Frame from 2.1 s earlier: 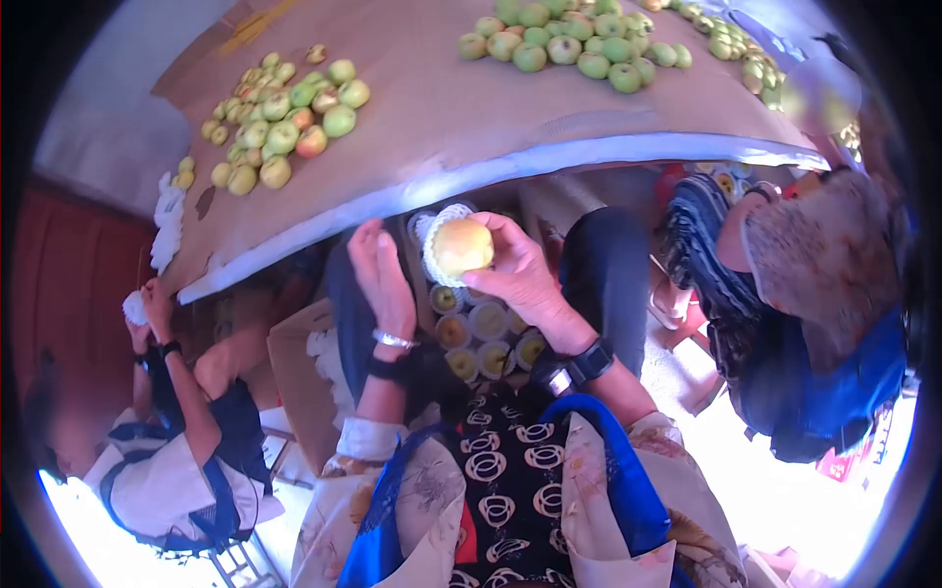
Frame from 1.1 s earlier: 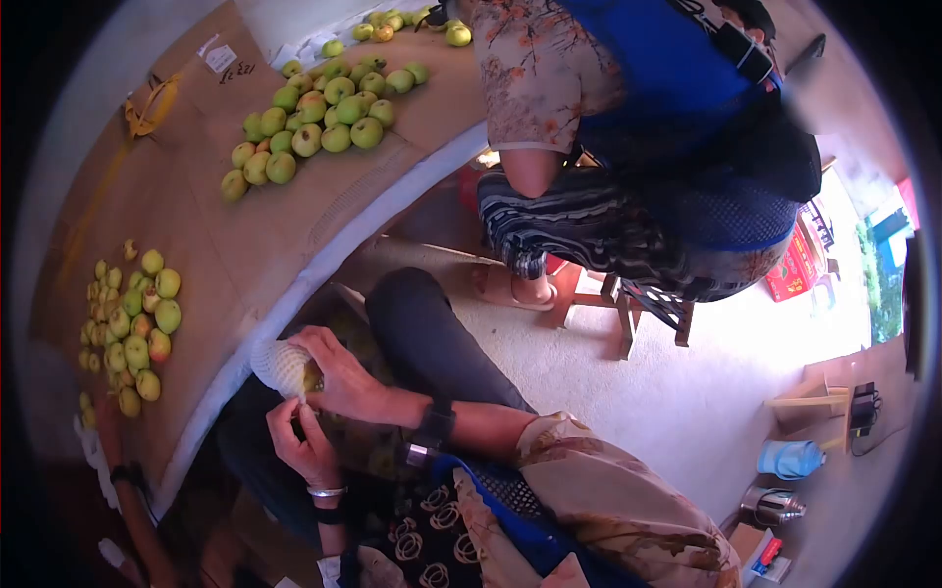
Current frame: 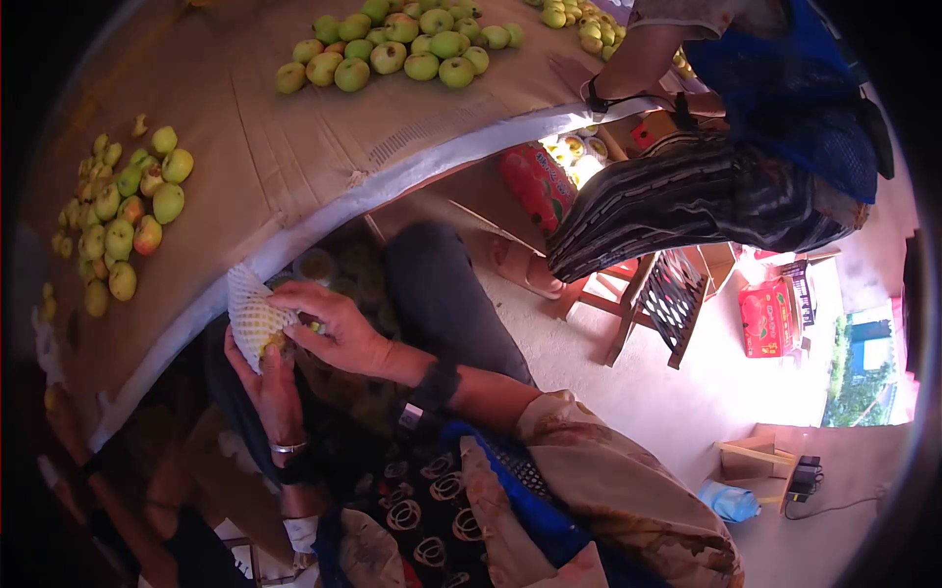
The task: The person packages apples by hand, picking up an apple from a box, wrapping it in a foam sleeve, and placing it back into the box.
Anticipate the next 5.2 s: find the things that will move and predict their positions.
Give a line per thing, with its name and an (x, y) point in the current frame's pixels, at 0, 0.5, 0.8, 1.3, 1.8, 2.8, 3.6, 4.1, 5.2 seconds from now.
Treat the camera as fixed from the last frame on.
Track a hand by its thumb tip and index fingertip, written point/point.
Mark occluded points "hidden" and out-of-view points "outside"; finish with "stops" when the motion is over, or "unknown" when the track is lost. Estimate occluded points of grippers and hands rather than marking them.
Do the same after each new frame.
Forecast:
yellow-green apple: (265, 332) (244, 333) (239, 341) (277, 327) (287, 310) (278, 336) (288, 322) (297, 326) (277, 337)
white foam net sleeve: (255, 315) (244, 329) (241, 343) (271, 329) (282, 313) (293, 334) (293, 323) (301, 326) (277, 337)
left hand: (271, 345)/(240, 319) (259, 356)/(222, 334) (257, 365)/(217, 342) (285, 354)/(252, 333) (279, 351)/(268, 329) (233, 326)/(243, 296) (248, 315)/(264, 284) (257, 319)/(273, 284) (240, 330)/(252, 305)
right hand: (295, 332)/(276, 303) (285, 361)/(279, 356) (284, 380)/(277, 361) (290, 353)/(293, 310) (297, 331)/(298, 288) (305, 351)/(289, 307) (319, 338)/(291, 307) (327, 341)/(297, 306) (289, 348)/(286, 314)

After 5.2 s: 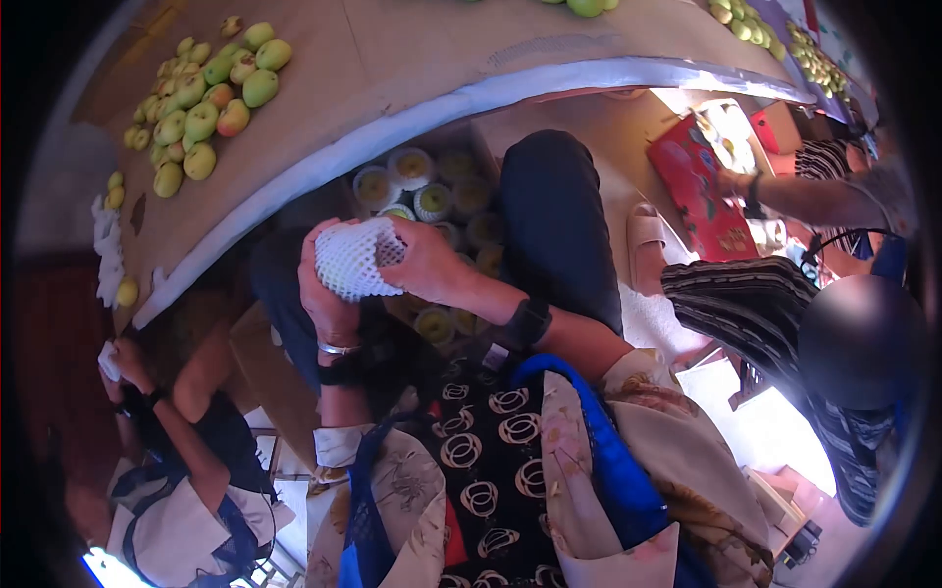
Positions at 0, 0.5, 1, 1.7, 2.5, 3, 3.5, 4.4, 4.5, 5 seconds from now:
yellow-green apple: (358, 259) (363, 258) (378, 257) (383, 259) (370, 262) (374, 257) (368, 256) (372, 250) (367, 247) (357, 243)
left hand: (315, 248)/(334, 220) (320, 250)/(343, 229) (341, 250)/(363, 232) (353, 251)/(371, 240) (342, 252)/(358, 240) (351, 244)/(360, 235) (340, 246)/(355, 230) (345, 249)/(357, 226) (343, 250)/(354, 223) (320, 247)/(348, 196)
right hand: (370, 274)/(373, 235) (370, 271)/(373, 237) (397, 264)/(392, 255) (386, 277)/(381, 234) (364, 280)/(348, 237) (366, 272)/(355, 228) (365, 273)/(357, 231) (362, 269)/(359, 227) (362, 252)/(360, 222) (383, 201)/(374, 210)

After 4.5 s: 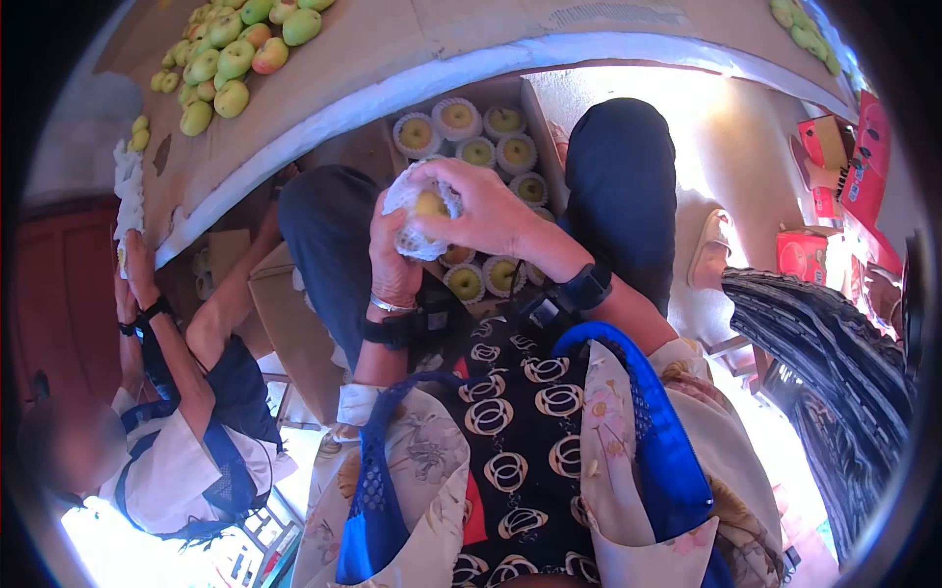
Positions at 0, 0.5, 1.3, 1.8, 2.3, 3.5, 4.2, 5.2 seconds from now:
yellow-green apple: (425, 209) (416, 203) (409, 195) (409, 204) (397, 199) (431, 205) (435, 220) (413, 197)
white foam net sleeve: (417, 218) (415, 212) (408, 209) (408, 218) (396, 212) (420, 213) (426, 225) (397, 199)
left hand: (397, 209)/(410, 179) (375, 204)/(409, 150) (373, 193)/(411, 168) (376, 198)/(408, 178) (362, 201)/(388, 173) (392, 205)/(413, 175) (401, 191)/(434, 180) (373, 198)/(391, 174)
right hand: (422, 214)/(421, 180) (451, 160)/(437, 169) (451, 208)/(440, 178) (442, 217)/(445, 200) (428, 235)/(435, 222) (410, 242)/(421, 160) (424, 236)/(408, 209) (385, 219)/(391, 173)

